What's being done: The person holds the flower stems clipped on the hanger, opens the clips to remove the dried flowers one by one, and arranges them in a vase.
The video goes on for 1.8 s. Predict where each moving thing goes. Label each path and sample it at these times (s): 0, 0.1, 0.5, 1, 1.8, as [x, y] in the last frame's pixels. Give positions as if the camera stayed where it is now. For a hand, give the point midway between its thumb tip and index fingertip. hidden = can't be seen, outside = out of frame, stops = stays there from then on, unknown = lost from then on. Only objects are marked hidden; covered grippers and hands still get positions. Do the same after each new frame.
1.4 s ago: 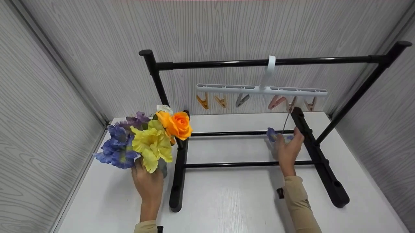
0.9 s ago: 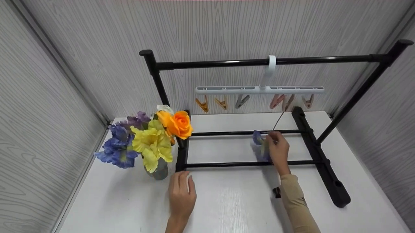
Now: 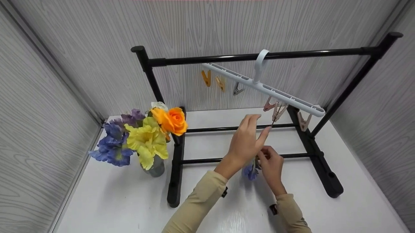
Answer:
blue iris flower with thin stem: [252, 167] [252, 168] [254, 171] [255, 173] [249, 185]
left hand: [262, 119] [269, 113] [279, 109] [278, 105] [275, 101]
right hand: [254, 145] [254, 147] [255, 150] [254, 151] [242, 164]

